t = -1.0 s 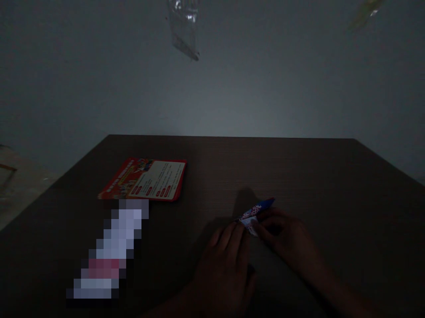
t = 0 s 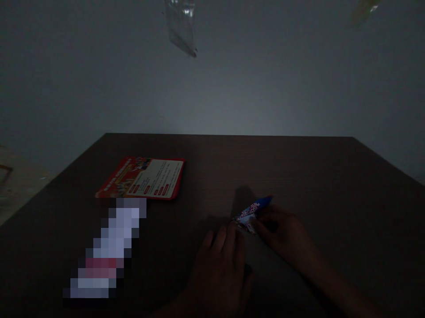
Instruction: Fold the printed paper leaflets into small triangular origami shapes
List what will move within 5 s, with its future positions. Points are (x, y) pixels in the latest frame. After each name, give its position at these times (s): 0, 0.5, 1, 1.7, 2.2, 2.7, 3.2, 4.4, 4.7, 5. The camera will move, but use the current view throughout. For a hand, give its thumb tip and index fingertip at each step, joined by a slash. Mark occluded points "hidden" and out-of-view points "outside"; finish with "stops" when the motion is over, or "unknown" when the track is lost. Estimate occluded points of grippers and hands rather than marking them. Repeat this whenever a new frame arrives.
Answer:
left hand: (255, 272)/(245, 237) (254, 272)/(246, 236) (255, 273)/(247, 237) (255, 273)/(245, 239) (254, 274)/(245, 240) (253, 274)/(245, 241) (253, 269)/(245, 240) (254, 264)/(248, 229) (254, 265)/(242, 227) (252, 261)/(243, 230)

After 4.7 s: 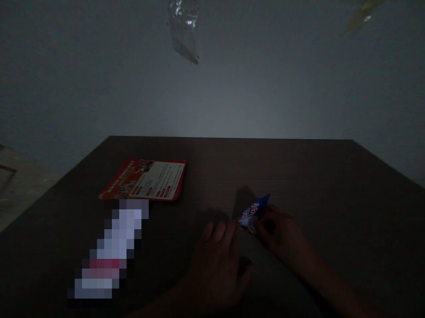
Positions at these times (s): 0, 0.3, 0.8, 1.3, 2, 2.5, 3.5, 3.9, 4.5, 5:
folded blue and red printed leaflet: (253, 220) (254, 220) (253, 221) (254, 221) (254, 220) (254, 220) (256, 223) (258, 228) (252, 237) (244, 234)
left hand: (254, 266)/(242, 229) (252, 262)/(244, 231) (253, 263)/(247, 234) (253, 265)/(248, 231) (253, 265)/(254, 235) (253, 267)/(245, 231) (253, 267)/(248, 231) (255, 264)/(248, 233) (241, 243)/(242, 228) (235, 237)/(244, 230)
right hand: (258, 222)/(259, 232) (258, 222)/(259, 231) (258, 222)/(259, 232) (259, 222)/(259, 230) (258, 221)/(265, 228) (253, 227)/(266, 233) (279, 243)/(288, 240) (272, 223)/(273, 204) (264, 224)/(263, 226) (265, 232)/(256, 222)

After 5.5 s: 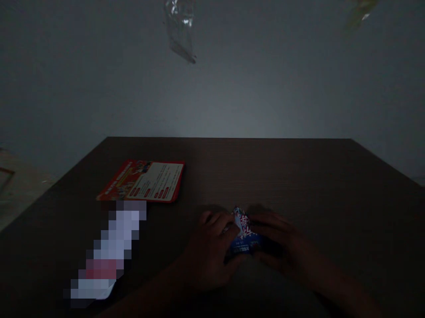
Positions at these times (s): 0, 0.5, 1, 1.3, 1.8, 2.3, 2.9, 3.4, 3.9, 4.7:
left hand: (246, 258)/(246, 234) (242, 244)/(245, 236) (242, 249)/(243, 239) (239, 244)/(238, 247) (239, 240)/(238, 241) (238, 237)/(233, 240) (235, 235)/(226, 236) (231, 236)/(221, 234) (220, 233)/(210, 236) (217, 240)/(219, 244)
right hand: (258, 253)/(247, 229) (257, 255)/(247, 232) (258, 246)/(245, 237) (253, 247)/(244, 243) (246, 241)/(244, 243) (247, 238)/(257, 246) (248, 234)/(262, 243) (251, 234)/(264, 242) (256, 235)/(266, 239) (275, 234)/(272, 233)

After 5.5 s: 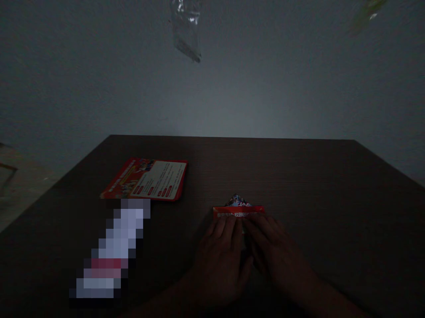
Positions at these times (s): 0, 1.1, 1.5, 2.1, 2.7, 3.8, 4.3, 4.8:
left hand: (253, 258)/(245, 225) (250, 253)/(244, 225) (245, 248)/(238, 223) (245, 247)/(239, 224) (233, 241)/(223, 224) (246, 252)/(238, 221) (244, 252)/(236, 221) (243, 245)/(243, 216)
right hand: (251, 239)/(240, 222) (252, 242)/(239, 224) (252, 241)/(242, 224) (251, 241)/(242, 220) (252, 235)/(253, 216) (250, 245)/(250, 222) (245, 245)/(241, 222) (243, 234)/(237, 221)

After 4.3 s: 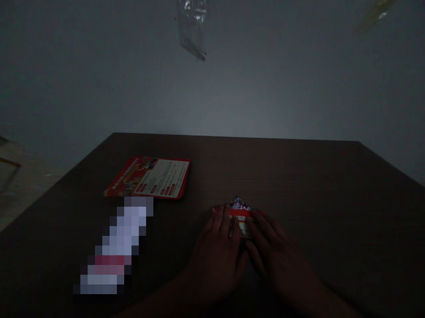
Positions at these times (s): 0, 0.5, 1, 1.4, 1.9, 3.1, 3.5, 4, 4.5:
folded blue and red printed leaflet: (240, 220) (241, 221) (242, 220) (243, 221) (244, 223) (246, 221) (247, 217) (244, 213) (240, 210)
left hand: (247, 251)/(239, 221) (246, 245)/(246, 215) (241, 239)/(240, 211) (235, 227)/(239, 213) (235, 224)/(240, 219) (239, 223)/(244, 223) (235, 219)/(243, 214) (247, 238)/(251, 229) (237, 227)/(246, 224)
right hand: (248, 245)/(245, 221) (246, 233)/(240, 221) (258, 222)/(249, 213) (264, 214)/(258, 202) (263, 213)/(261, 203) (272, 210)/(268, 207) (271, 227)/(263, 221) (261, 209)/(264, 202) (268, 216)/(259, 217)

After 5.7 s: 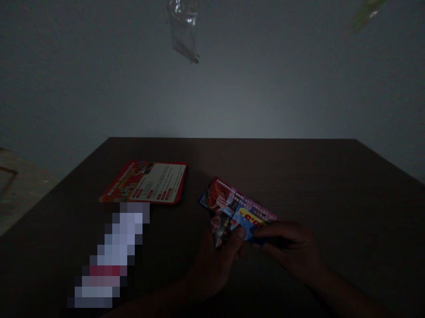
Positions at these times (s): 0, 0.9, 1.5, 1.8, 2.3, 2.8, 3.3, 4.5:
folded blue and red printed leaflet: (236, 215) (233, 219) (232, 216) (230, 214) (237, 210) (249, 216) (256, 218) (258, 221)
left hand: (240, 228)/(236, 235) (243, 238)/(239, 226) (245, 235)/(241, 222) (242, 235)/(238, 227) (245, 235)/(243, 226) (237, 220)/(238, 242) (225, 217)/(234, 225) (228, 212)/(232, 233)
right hand: (256, 244)/(254, 236) (252, 240)/(256, 235) (255, 235)/(264, 206) (265, 222)/(265, 204) (260, 226)/(254, 225) (257, 225)/(252, 223) (263, 221)/(259, 219) (260, 225)/(258, 229)

